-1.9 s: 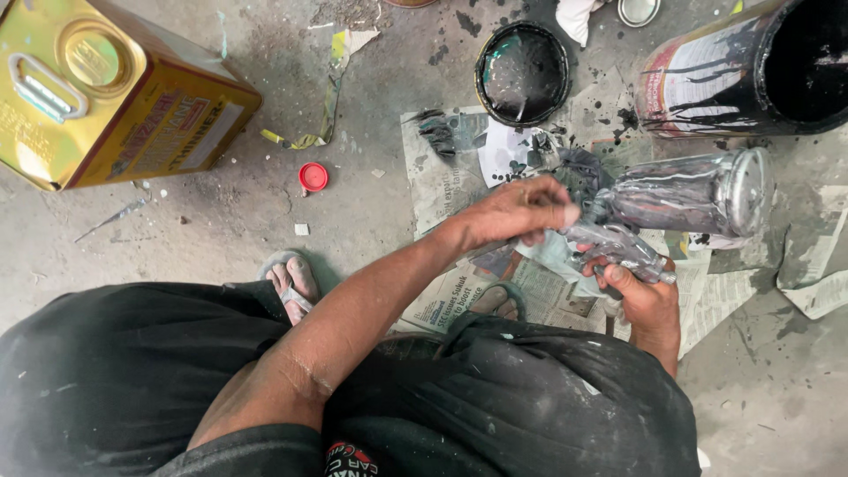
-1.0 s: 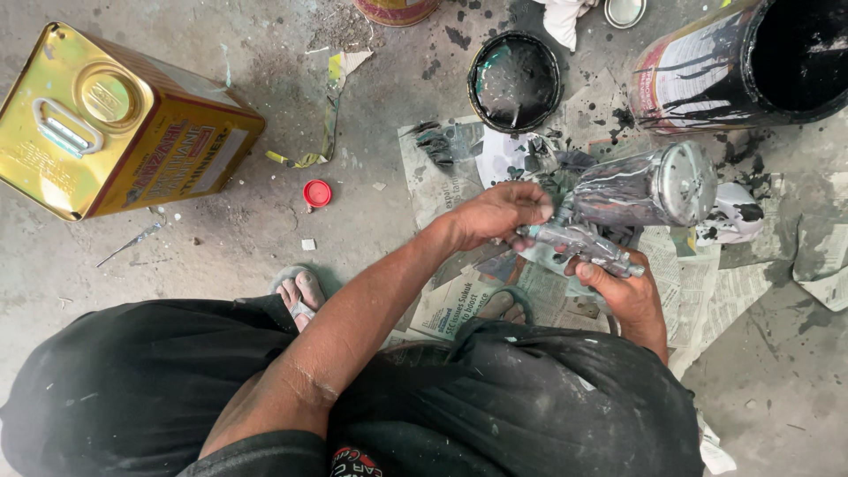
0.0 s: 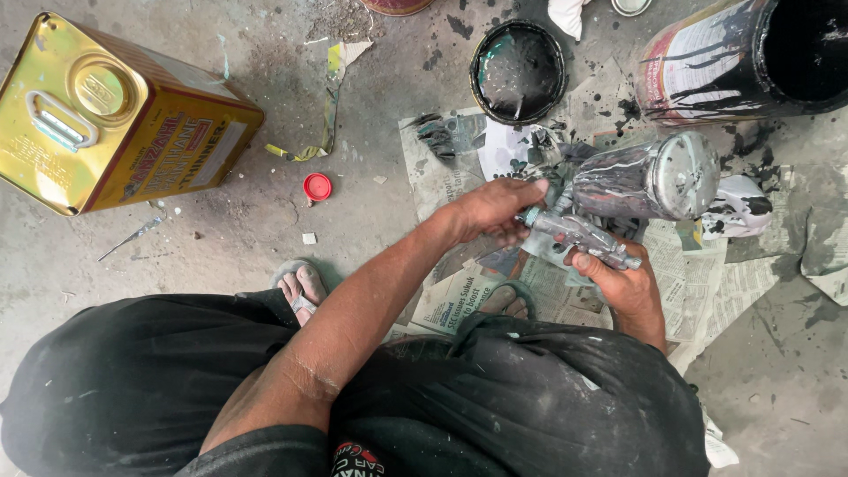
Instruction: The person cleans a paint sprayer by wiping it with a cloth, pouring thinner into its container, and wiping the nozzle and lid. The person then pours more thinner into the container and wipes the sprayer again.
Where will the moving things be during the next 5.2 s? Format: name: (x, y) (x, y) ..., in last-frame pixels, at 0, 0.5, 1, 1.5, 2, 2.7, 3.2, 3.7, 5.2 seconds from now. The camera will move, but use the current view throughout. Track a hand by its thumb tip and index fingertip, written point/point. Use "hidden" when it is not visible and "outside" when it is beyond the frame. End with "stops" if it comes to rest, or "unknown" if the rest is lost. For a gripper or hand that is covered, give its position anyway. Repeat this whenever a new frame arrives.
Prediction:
metal spray gun with cup: (617, 207) (618, 205) (616, 205) (587, 211) (560, 246) (535, 231) (559, 238) (528, 218) (573, 234)
round metal sprayer cup lid: (688, 175) (688, 172) (683, 172) (646, 181) (561, 150) (433, 103) (421, 134) (412, 159) (412, 159)
small sprayer nozzle cap: (530, 216) (526, 219) (519, 215) (484, 199) (454, 186) (454, 186) (474, 170) (499, 150) hidden
left hand: (541, 190)/(539, 209) (547, 194)/(550, 200) (534, 191)/(540, 201) (464, 184)/(465, 176) (601, 241)/(630, 162) (423, 57)/(452, 81) (439, 163)/(444, 148) (497, 171)/(498, 155) (534, 224)/(527, 207)
right hand: (575, 256)/(568, 237) (574, 255)/(566, 236) (571, 254)/(566, 232) (557, 259)/(557, 237) (524, 262)/(537, 244) (503, 261)/(516, 250) (522, 270)/(534, 245) (517, 263)/(530, 238) (528, 283)/(537, 260)

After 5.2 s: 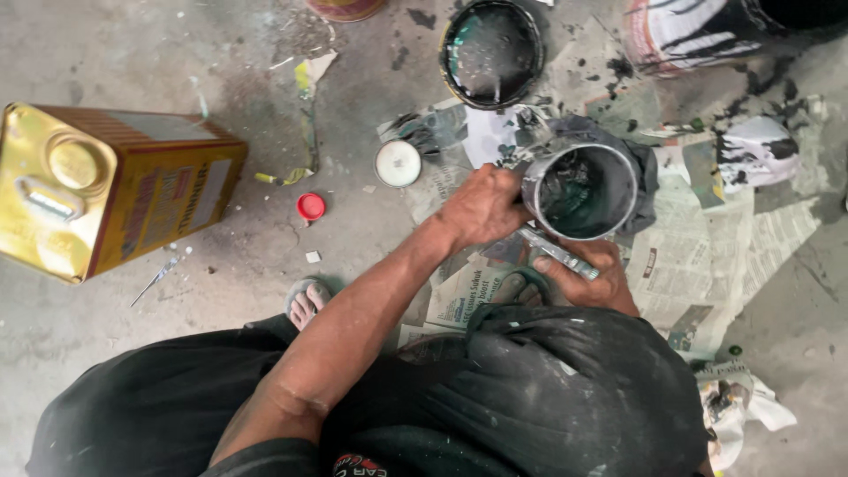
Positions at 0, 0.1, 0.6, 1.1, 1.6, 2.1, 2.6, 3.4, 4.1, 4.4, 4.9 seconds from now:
metal spray gun with cup: (572, 215) (574, 219) (565, 177) (597, 163) (597, 154) (534, 177) (456, 186) (422, 191) (478, 237) (472, 236) (415, 201)
yellow rectangular thinner can: (109, 188) (109, 188) (109, 188) (109, 188) (117, 177) (22, 210) (236, 281) (273, 237) (292, 243) (274, 247) (238, 260)
left hand: (534, 209)/(525, 191) (525, 215)/(517, 203) (491, 162)/(487, 138) (133, 163)/outside (159, 236)/outside (122, 270)/outside (320, 267)/(399, 70) (396, 225)/(444, 62) (449, 247)/(481, 110) (438, 251)/(475, 105) (414, 244)/(431, 132)
right hand: (534, 271)/(539, 247) (534, 289)/(537, 263) (533, 236)/(538, 211) (559, 223)/(557, 209) (556, 214)/(557, 201) (517, 237)/(521, 199) (467, 241)/(471, 203) (444, 241)/(441, 200) (457, 246)/(458, 213) (448, 246)/(447, 211) (429, 248)/(422, 204)

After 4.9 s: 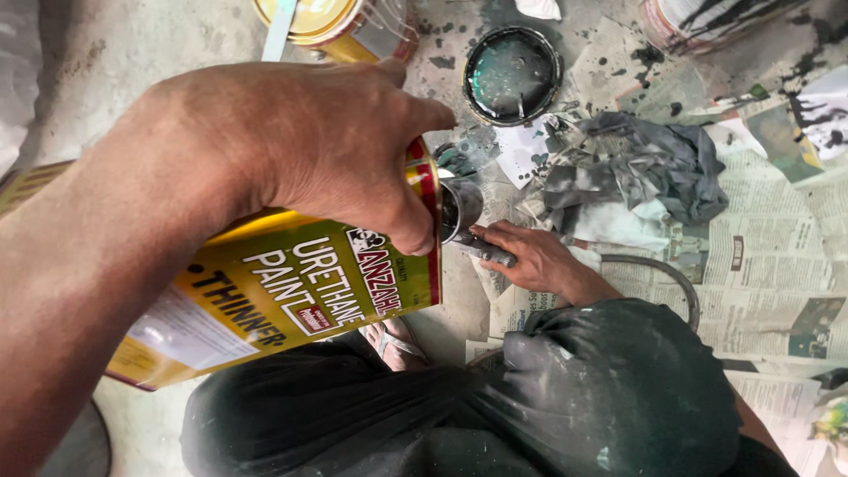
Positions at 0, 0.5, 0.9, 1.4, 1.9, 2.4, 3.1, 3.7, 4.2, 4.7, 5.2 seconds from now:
metal spray gun with cup: (464, 221) (454, 219) (476, 212) (583, 170) (571, 171) (562, 194) (536, 185) (535, 203) (522, 208) (451, 175) (442, 177)
round metal sprayer cup lid: (444, 188) (444, 188) (444, 188) (444, 188) (444, 188) (458, 190) (515, 139) (521, 158) (511, 164) (424, 146) (413, 144)
yellow rectangular thinner can: (272, 265) (279, 241) (338, 221) (219, 154) (221, 143) stops
left hand: (409, 245)/(426, 154) (415, 236)/(443, 126) (376, 270)/(416, 142) (234, 195)/(149, 174) (152, 216)/(155, 203) (452, 215)/(463, 174) (516, 179)/(501, 126) (555, 191)/(544, 121) (535, 191)/(537, 139) (446, 163)/(438, 119) (439, 155)/(423, 114)
right hand: (482, 264)/(471, 224) (475, 264)/(466, 226) (500, 258)/(491, 221) (568, 234)/(574, 206) (564, 238)/(563, 209) (554, 253)/(553, 219) (529, 242)/(531, 209) (532, 248)/(539, 218) (519, 249)/(522, 223) (488, 208)/(487, 169) (539, 73)/(562, 72)

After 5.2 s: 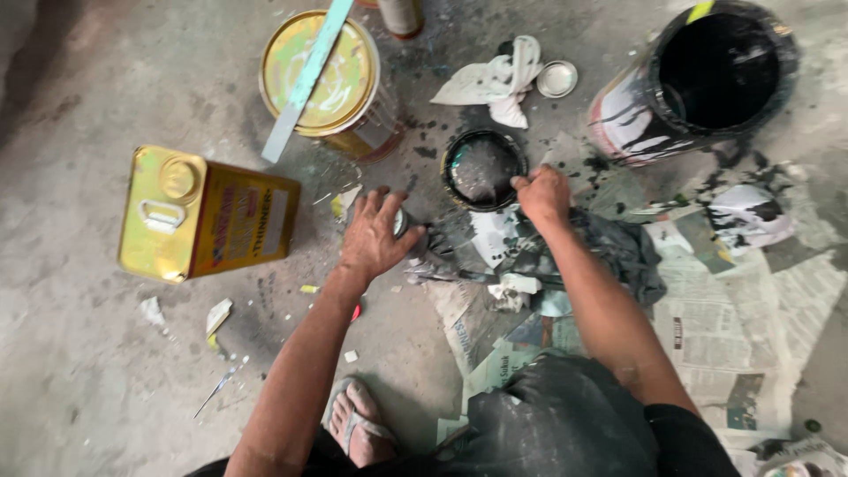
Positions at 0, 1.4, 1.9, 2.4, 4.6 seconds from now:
metal spray gun with cup: (419, 252) (403, 216) (404, 218) (430, 206) (449, 203)
round metal sprayer cup lid: (395, 221) (379, 178) (376, 185) (407, 164) (430, 169)
black-stained paint can lid: (484, 170) (727, 67) (724, 77) (724, 77) hidden
left hand: (418, 232)/(403, 194) (397, 192)/(384, 148) (399, 190)/(382, 155) (425, 180)/(397, 141) (652, 232)/(634, 240)
right hand: (507, 168)/(526, 168) (696, 149)/(705, 137) unknown

